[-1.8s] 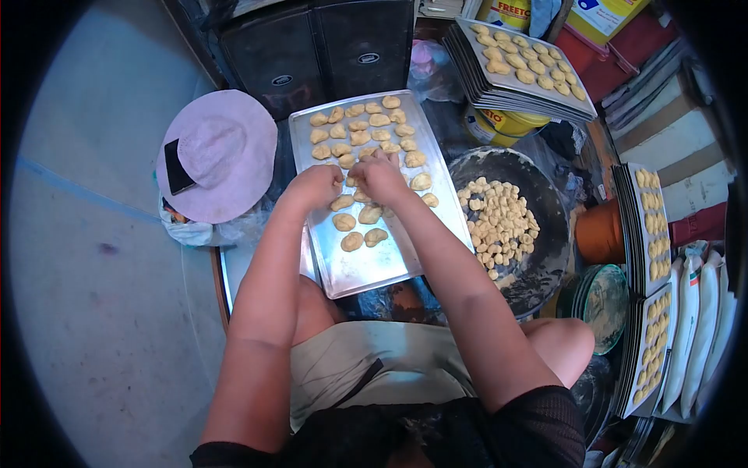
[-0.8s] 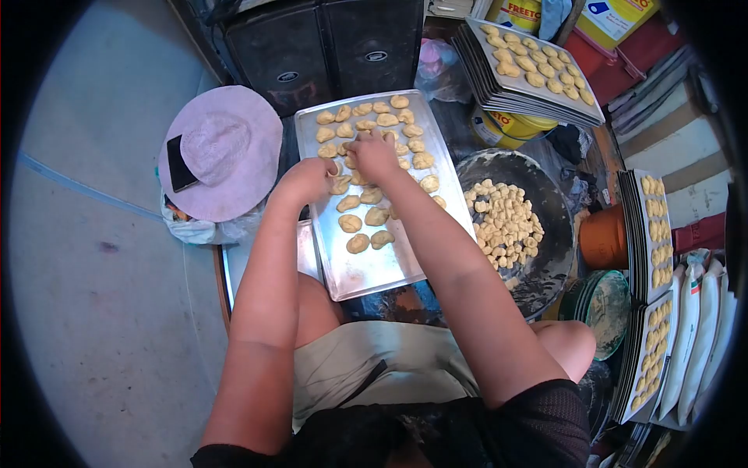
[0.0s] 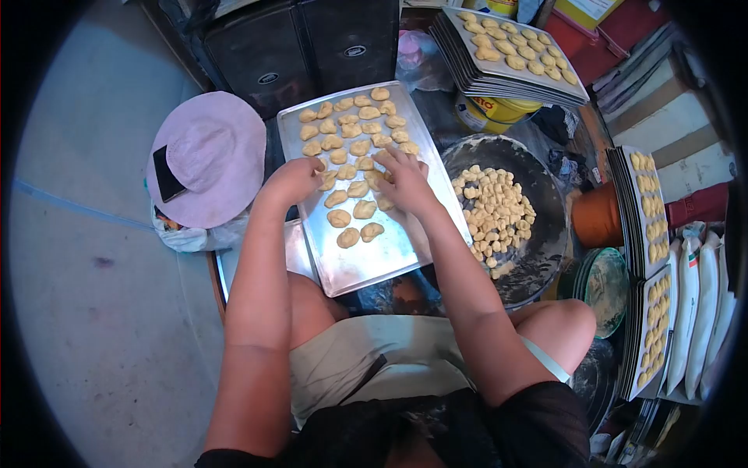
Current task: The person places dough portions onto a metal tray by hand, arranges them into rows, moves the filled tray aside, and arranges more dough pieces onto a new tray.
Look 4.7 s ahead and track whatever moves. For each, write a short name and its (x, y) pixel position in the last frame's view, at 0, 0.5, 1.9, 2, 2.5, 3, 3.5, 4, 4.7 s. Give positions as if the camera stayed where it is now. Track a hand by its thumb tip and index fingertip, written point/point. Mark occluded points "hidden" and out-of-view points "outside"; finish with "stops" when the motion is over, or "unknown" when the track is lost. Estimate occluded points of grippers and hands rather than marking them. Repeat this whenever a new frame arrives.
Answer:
left hand: (320, 180)/(319, 170) (342, 193)/(345, 183) (429, 256)/(430, 234) (427, 258)/(429, 235) (423, 260)/(431, 237) (424, 254)/(426, 234) (419, 251)/(430, 230) (417, 258)/(418, 233) (377, 206)/(389, 204)
right hand: (380, 181)/(377, 154) (394, 214)/(392, 210) (451, 245)/(462, 229) (460, 244)/(465, 233) (443, 237)/(444, 230) (507, 226)/(504, 221) (465, 240)/(475, 228) (463, 272)/(472, 261) (385, 249)/(393, 206)

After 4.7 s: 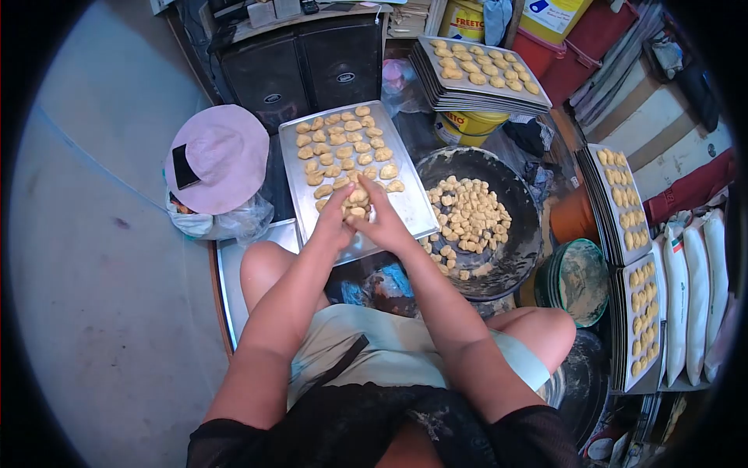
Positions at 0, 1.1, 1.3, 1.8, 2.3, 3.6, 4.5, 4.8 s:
dough piece: hidden hidden hidden hidden hidden hidden (407, 181) (399, 194)
left hand: (350, 184)/(360, 185) (303, 154)/(307, 150) (306, 155)/(309, 151) (324, 162)/(328, 158) (356, 180)/(359, 176) (326, 166)/(330, 158) (341, 178)/(347, 168) (336, 180)/(342, 169)
right hand: (354, 216)/(360, 180) (344, 251)/(339, 241) (350, 257)/(346, 251) (396, 221)/(392, 219) (364, 191)/(371, 173) (353, 227)/(352, 213) (402, 186)/(405, 180) (399, 199)/(399, 185)

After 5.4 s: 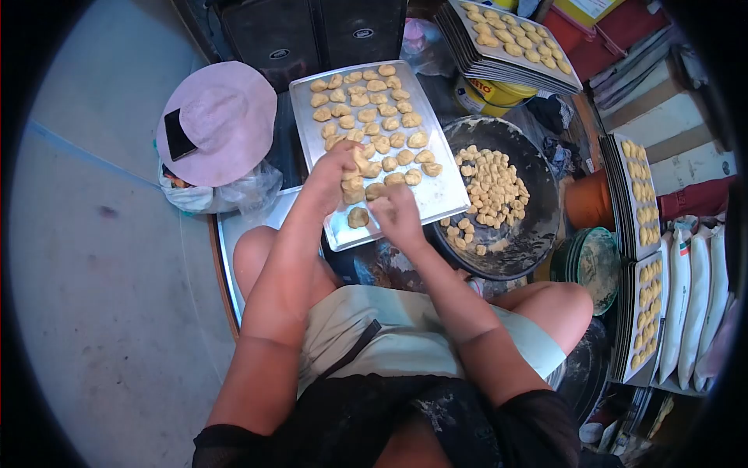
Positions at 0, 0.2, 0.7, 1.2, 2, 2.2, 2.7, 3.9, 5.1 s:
left hand: (353, 158)/(363, 147) (384, 179)/(388, 160) (370, 168)/(375, 152) (385, 176)/(388, 156) (406, 198)/(402, 180) (385, 216)/(386, 208) (379, 206)/(378, 203) (389, 201)/(383, 188) (334, 84)/(336, 76)
right hand: (368, 210)/(374, 190) (379, 194)/(383, 164) (385, 209)/(391, 187) (403, 207)/(403, 191) (436, 186)/(437, 177) (446, 191)/(446, 185) (447, 179)/(447, 166) (396, 86)/(399, 76) (374, 75)/(372, 67)

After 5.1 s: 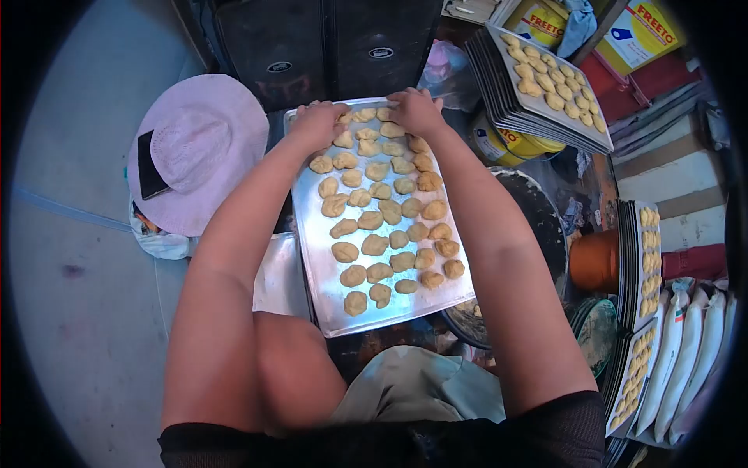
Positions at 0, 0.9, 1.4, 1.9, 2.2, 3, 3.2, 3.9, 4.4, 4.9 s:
left hand: (341, 123)/(344, 111) (325, 120)/(323, 104) (348, 139)/(343, 125) (332, 138)/(333, 120) (311, 146)/(316, 128) (334, 156)/(334, 140) (339, 159)/(340, 145) (368, 179)/(364, 168) (342, 178)/(345, 165) (330, 192)/(328, 176)
right hand: (392, 116)/(389, 104) (403, 113)/(404, 97) (403, 131)/(398, 118) (369, 126)/(363, 121) (371, 132)/(365, 121) (375, 147)/(373, 138) (401, 148)/(397, 138) (401, 144)/(396, 130) (420, 160)/(418, 145) (378, 165)/(371, 155)

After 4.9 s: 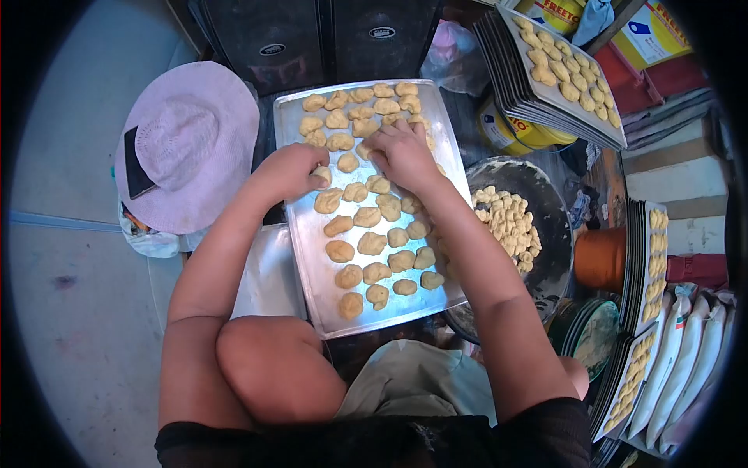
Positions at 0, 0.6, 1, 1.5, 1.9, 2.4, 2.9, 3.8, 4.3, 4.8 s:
oval dough piece: (338, 225) (338, 225) (338, 225) (338, 225) (338, 225) hidden hidden hidden (334, 209) (327, 191)
dough piece: (388, 207) (388, 207) (388, 207) (388, 207) (388, 207) (388, 207) (384, 190) stops
left hand: (322, 187)/(321, 169) (327, 174)/(329, 151) (344, 170)/(340, 154) (327, 195)/(324, 182) (356, 187)/(346, 179) (355, 226)/(350, 210) (366, 214)/(354, 199) (363, 217)/(361, 205) (328, 227)/(328, 211) (346, 247)/(340, 231)
right hand: (376, 156)/(368, 146) (381, 179)/(376, 164) (406, 182)/(404, 163) (391, 177)/(380, 160) (426, 172)/(431, 158) (412, 203)/(411, 185) (401, 197)/(395, 182) (411, 213)/(406, 192) (406, 247)/(395, 229) (386, 242)/(381, 224)

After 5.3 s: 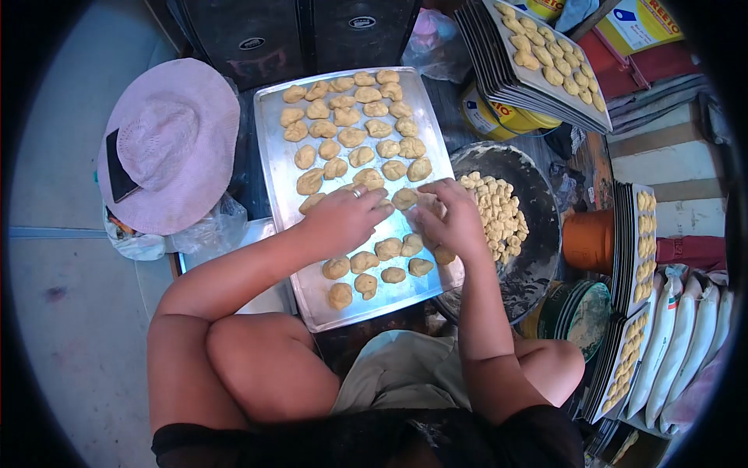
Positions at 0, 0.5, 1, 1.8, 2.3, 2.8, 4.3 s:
dough piece: (393, 275) (393, 275) (393, 275) (393, 275) (393, 275) (393, 275) (394, 259)
dough piece: (420, 267) (420, 267) (420, 267) (420, 267) (420, 267) (420, 267) (420, 250)
dough piece: (411, 245) (411, 245) hidden hidden (414, 223) stops
left hand: (372, 223)/(380, 214) (352, 255)/(354, 240) (321, 261)/(324, 249) (357, 262)/(355, 242) (378, 249)/(382, 239) (365, 299)/(370, 283) (377, 278)/(394, 265)
right hand: (417, 211)/(421, 192) (430, 206)/(434, 192) (387, 265)/(381, 246) (392, 250)/(391, 229) (421, 236)/(425, 213) (449, 242)/(450, 224) (441, 257)/(444, 235)

